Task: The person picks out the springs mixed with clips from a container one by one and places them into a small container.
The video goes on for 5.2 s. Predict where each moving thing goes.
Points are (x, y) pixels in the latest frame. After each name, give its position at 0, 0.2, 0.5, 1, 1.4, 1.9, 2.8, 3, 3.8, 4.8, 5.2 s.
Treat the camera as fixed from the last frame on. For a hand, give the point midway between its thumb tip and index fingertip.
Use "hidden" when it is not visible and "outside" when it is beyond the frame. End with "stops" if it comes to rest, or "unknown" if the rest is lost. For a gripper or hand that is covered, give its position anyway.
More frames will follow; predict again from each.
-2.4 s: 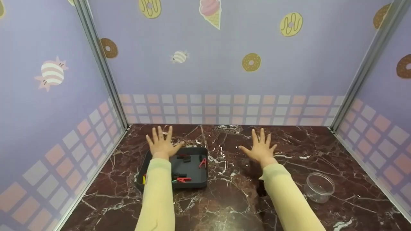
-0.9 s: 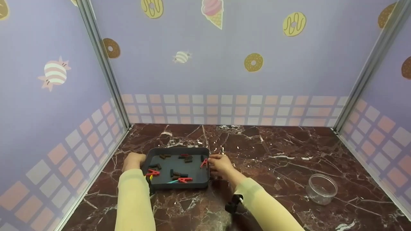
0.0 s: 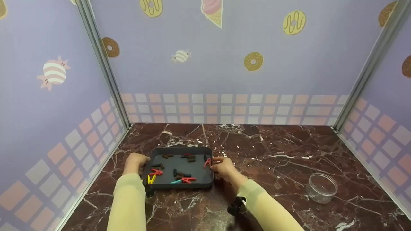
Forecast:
dark gray rectangular tray: (179, 168) (183, 169) (189, 169) (204, 173) (218, 174) (235, 178) (243, 181) stops
left hand: (146, 159) (150, 160) (156, 161) (170, 166) (182, 169) (198, 170) (205, 173) stops
right hand: (209, 161) (213, 162) (219, 162) (235, 165) (248, 168) (265, 173) (274, 177) (274, 177) (274, 176) (254, 176) (247, 186)

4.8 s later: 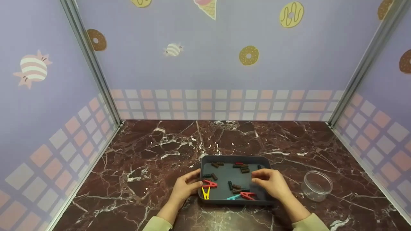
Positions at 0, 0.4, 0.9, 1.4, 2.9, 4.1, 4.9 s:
dark green spring: (245, 190) (245, 190) (244, 189) (246, 187) (285, 171) (314, 183) hidden
right hand: (249, 174) (242, 185) (243, 187) (245, 185) (283, 169) (313, 180) (303, 169)

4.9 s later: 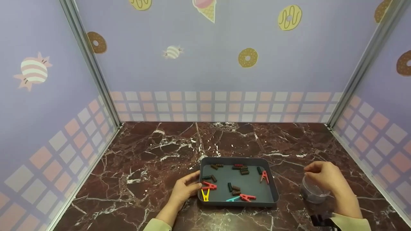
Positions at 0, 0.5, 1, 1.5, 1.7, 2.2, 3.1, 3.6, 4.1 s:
right hand: (302, 170) (292, 166) (280, 166) (262, 165) (257, 163) (256, 165) (251, 167) (252, 167) (254, 172)

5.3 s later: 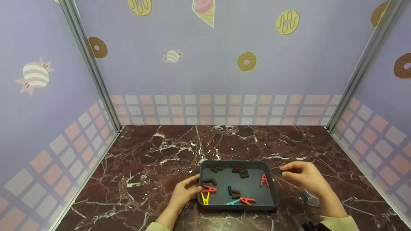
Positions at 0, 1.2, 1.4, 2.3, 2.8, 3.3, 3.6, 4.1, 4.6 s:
dark green spring: (281, 171) (311, 186) hidden hidden hidden hidden hidden hidden hidden
right hand: (279, 168) (309, 184) (309, 184) (303, 176) (285, 169) (268, 171) (258, 175) (242, 183) (233, 188)

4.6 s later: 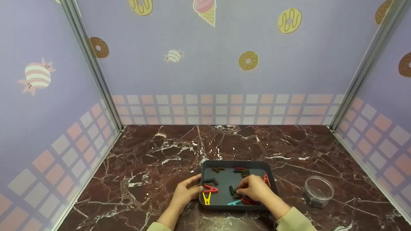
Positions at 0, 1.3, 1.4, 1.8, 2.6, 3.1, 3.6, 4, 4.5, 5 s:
brown spring: (237, 191) (249, 184) (251, 183) (261, 180) (300, 176) (311, 184) hidden hidden hidden hidden
right hand: (235, 188) (247, 182) (249, 181) (259, 177) (296, 175) (310, 182) (312, 185) (310, 180) (290, 172) (275, 168)

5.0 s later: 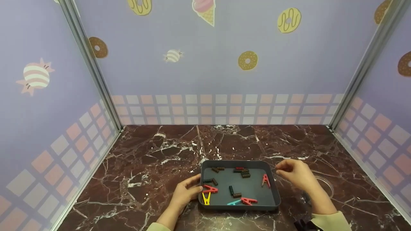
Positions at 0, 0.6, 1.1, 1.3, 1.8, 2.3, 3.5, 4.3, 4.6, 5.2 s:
brown spring: (237, 194) (237, 194) (237, 194) (237, 194) (236, 195) (237, 195) (254, 182) (289, 176) (305, 178) hidden
right hand: (274, 168) (252, 173) (242, 182) (237, 187) (234, 192) (235, 191) (252, 181) (285, 175) (301, 177) (311, 185)

